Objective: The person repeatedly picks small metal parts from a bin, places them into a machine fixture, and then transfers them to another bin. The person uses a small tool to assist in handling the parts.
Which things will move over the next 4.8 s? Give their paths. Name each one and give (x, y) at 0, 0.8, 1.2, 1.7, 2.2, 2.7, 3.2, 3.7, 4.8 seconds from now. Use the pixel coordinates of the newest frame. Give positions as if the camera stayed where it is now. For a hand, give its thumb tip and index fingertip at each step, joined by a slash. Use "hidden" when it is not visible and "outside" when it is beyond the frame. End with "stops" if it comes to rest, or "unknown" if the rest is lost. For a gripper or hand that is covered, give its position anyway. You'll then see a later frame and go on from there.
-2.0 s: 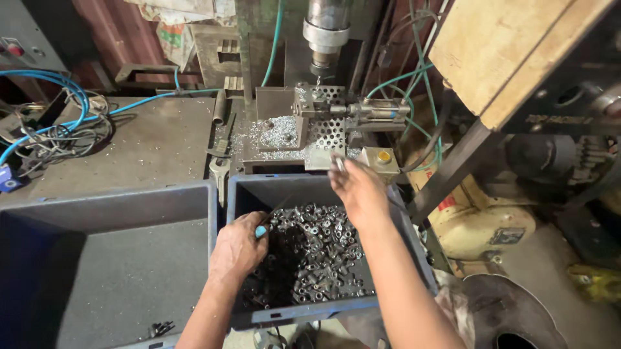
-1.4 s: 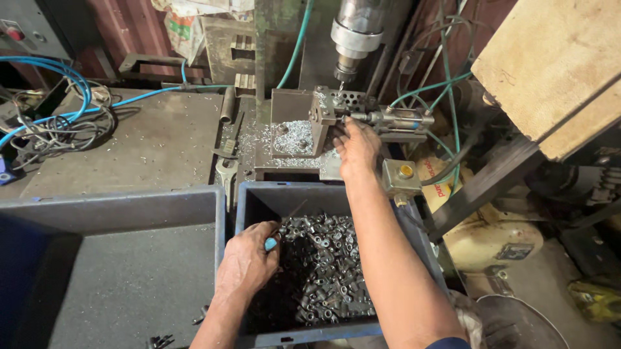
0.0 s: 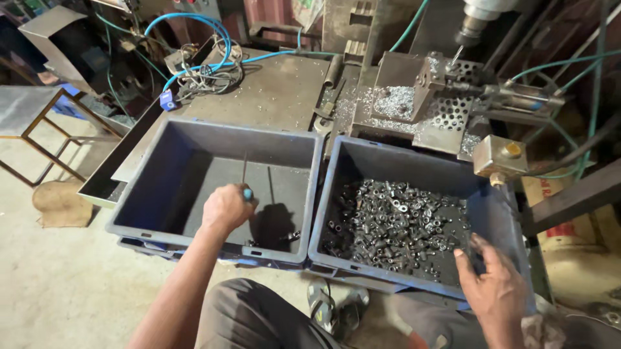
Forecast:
T-handle hex key with light blue grip: (245, 186) (253, 231) (250, 225) (254, 226) (269, 190) (360, 218) (373, 213) (361, 222) (431, 79)
small metal eye fitting: hidden hidden hidden hidden hidden hidden (430, 260) (497, 247) (476, 244)
handful of small dark metal fittings: (252, 243) hidden hidden hidden (285, 219) (377, 256) hidden hidden hidden
left hand: (251, 197)/(248, 194) (264, 243)/(257, 239) (257, 242)/(255, 239) (259, 240)/(260, 238) (275, 215)/(276, 210) (366, 254)/(366, 242) (383, 244)/(383, 217) (361, 244)/(366, 214) (415, 92)/(413, 90)
right hand: (461, 252)/(477, 236) (450, 253)/(465, 240) (445, 252)/(458, 238) (447, 253)/(458, 239) (454, 250)/(465, 239) (383, 272)/(389, 244) (425, 267)/(428, 251) (485, 257)/(495, 248) (472, 259)/(472, 246)

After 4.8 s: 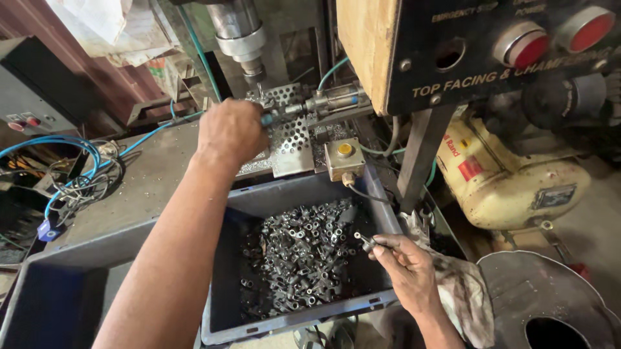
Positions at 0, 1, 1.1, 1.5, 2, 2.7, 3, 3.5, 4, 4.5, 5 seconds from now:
T-handle hex key with light blue grip: (260, 114) (252, 224) (251, 223) (251, 223) (253, 222) (249, 218) (173, 241) (135, 316) (155, 332) (186, 299) (199, 290)
small metal eye fitting: (366, 241) (291, 137) (296, 124) (301, 115) (297, 113) (272, 115) stops
left hand: (252, 132)/(252, 129) (249, 236)/(250, 220) (249, 235)/(250, 220) (249, 234)/(251, 220) (249, 234)/(251, 219) (249, 226)/(247, 211) (183, 253)/(177, 241) (147, 323)/(146, 321) (180, 341)/(172, 339) (198, 313)/(200, 309) (202, 305)/(205, 301)
right hand: (378, 252)/(375, 239) (311, 134)/(312, 131) (310, 122)/(311, 121) (318, 113)/(319, 111) (312, 112)/(313, 108) (345, 159)/(354, 138) (387, 213)/(397, 181) (378, 251)/(386, 223) (363, 259)/(371, 233) (352, 261)/(361, 238) (352, 262)/(359, 238)

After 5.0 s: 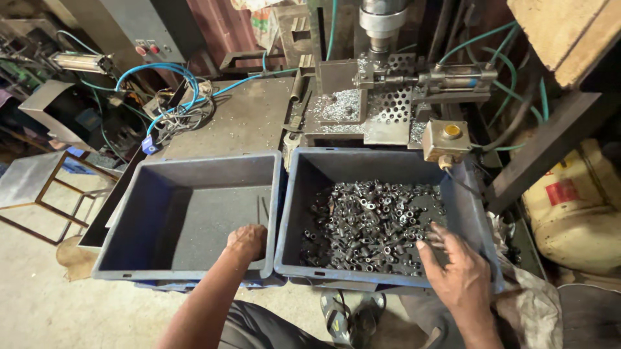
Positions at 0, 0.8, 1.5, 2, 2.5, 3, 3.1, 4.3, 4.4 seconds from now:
T-handle hex key with light blue grip: (258, 231) (302, 229) (336, 208) (339, 201) (336, 214) (357, 85) (366, 80) (320, 180) (321, 181)
small metal eye fitting: hidden hidden (447, 226) (493, 214) (475, 215) (461, 222) (457, 222) (396, 140) (390, 115)
left hand: (258, 245)/(260, 242) (318, 247)/(306, 243) (364, 240)/(356, 225) (351, 241)/(335, 194) (344, 225)/(342, 208) (352, 99)/(356, 89) (358, 94)/(358, 88) (323, 186)/(320, 176) (323, 186)/(320, 176)
right hand: (421, 244)/(435, 225) (404, 248)/(415, 216) (453, 232)/(454, 224) (492, 223)/(497, 219) (483, 225)/(486, 220) (461, 234)/(463, 226) (459, 236)/(459, 229) (412, 145)/(409, 140) (403, 120)/(402, 116)

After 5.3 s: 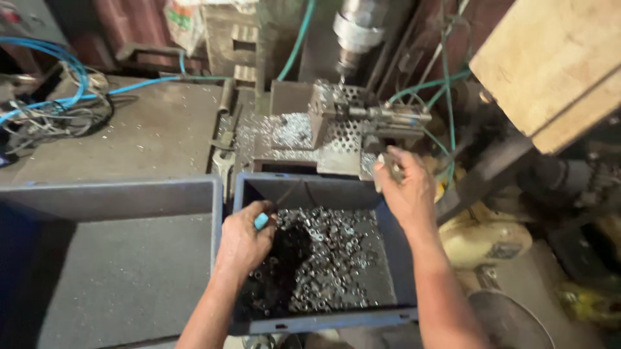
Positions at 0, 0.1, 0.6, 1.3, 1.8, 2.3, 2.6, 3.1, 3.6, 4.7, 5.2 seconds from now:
T-handle hex key with light blue grip: (271, 210) (271, 210) (272, 206) (271, 206) (272, 203) (190, 203) (71, 260) outside outside (108, 279) (141, 259)
large blue plastic bin, nearly empty: (97, 267) (97, 267) (97, 267) (97, 267) (97, 267) (97, 267) (97, 267) (110, 277) (109, 290) (92, 269) (117, 245)
left hand: (274, 216)/(270, 204) (274, 217)/(270, 205) (272, 215)/(266, 201) (272, 216)/(267, 200) (274, 214)/(269, 199) (202, 211)/(196, 196) (87, 267)/(83, 254) outside outside (141, 304)/(124, 287) (166, 285)/(155, 262)
right hand: (376, 167)/(386, 150) (391, 175)/(404, 161) (373, 218)/(387, 178) (408, 308)/(420, 251) (356, 243)/(391, 188) (339, 281)/(355, 253) (348, 287)/(359, 261) (391, 294)/(400, 277) (395, 284)/(403, 271) (316, 285)/(321, 274) (307, 291)/(310, 282)

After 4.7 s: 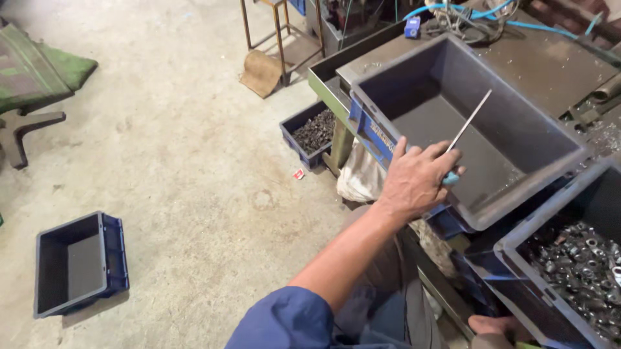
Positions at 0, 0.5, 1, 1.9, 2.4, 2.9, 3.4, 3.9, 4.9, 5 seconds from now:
T-handle hex key with light blue grip: (453, 145) (460, 152) (484, 302) (529, 245) (530, 231) (529, 226) hidden hidden outside outside
large blue plastic bin, nearly empty: (466, 131) (469, 131) (476, 138) stops
left hand: (453, 177)/(452, 158) (456, 182)/(464, 162) (493, 324)/(497, 311) (401, 291)/(401, 274) (404, 297)/(406, 279) (405, 295)/(406, 279) (400, 290)/(403, 277) (398, 289)/(401, 275) stops
right hand: (529, 307)/(542, 306) (514, 300)/(522, 298) (501, 297)/(505, 295) (556, 273)/(557, 264) (552, 254)/(565, 258) (548, 251)/(562, 253) (560, 234)/(569, 253) (590, 229)/(591, 259) (601, 299)/(597, 291) (577, 292)/(579, 286)

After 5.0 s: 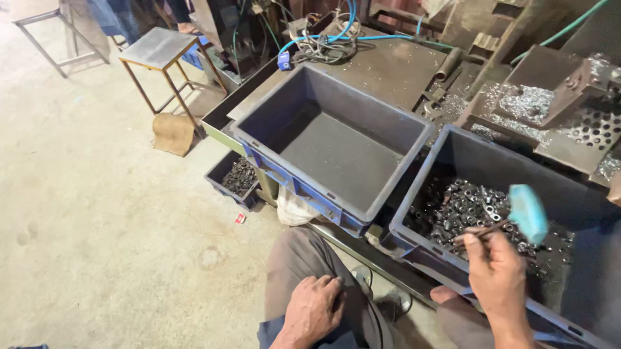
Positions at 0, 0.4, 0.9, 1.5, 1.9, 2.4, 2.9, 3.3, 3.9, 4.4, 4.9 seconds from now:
T-handle hex key with light blue grip: (503, 224) (509, 230) (495, 231) (468, 247) (489, 248) (467, 236) (471, 222) (468, 235) (454, 221) (434, 249) (434, 239)
right hand: (469, 239)/(469, 233) (474, 242)/(477, 239) (472, 240)/(473, 241) (445, 255)/(447, 247) (452, 251)/(448, 247) (439, 245)/(440, 246) (442, 241)/(443, 252) (457, 259)/(470, 238) (438, 213)/(448, 197) (425, 240)/(430, 224) (435, 232)/(443, 217)

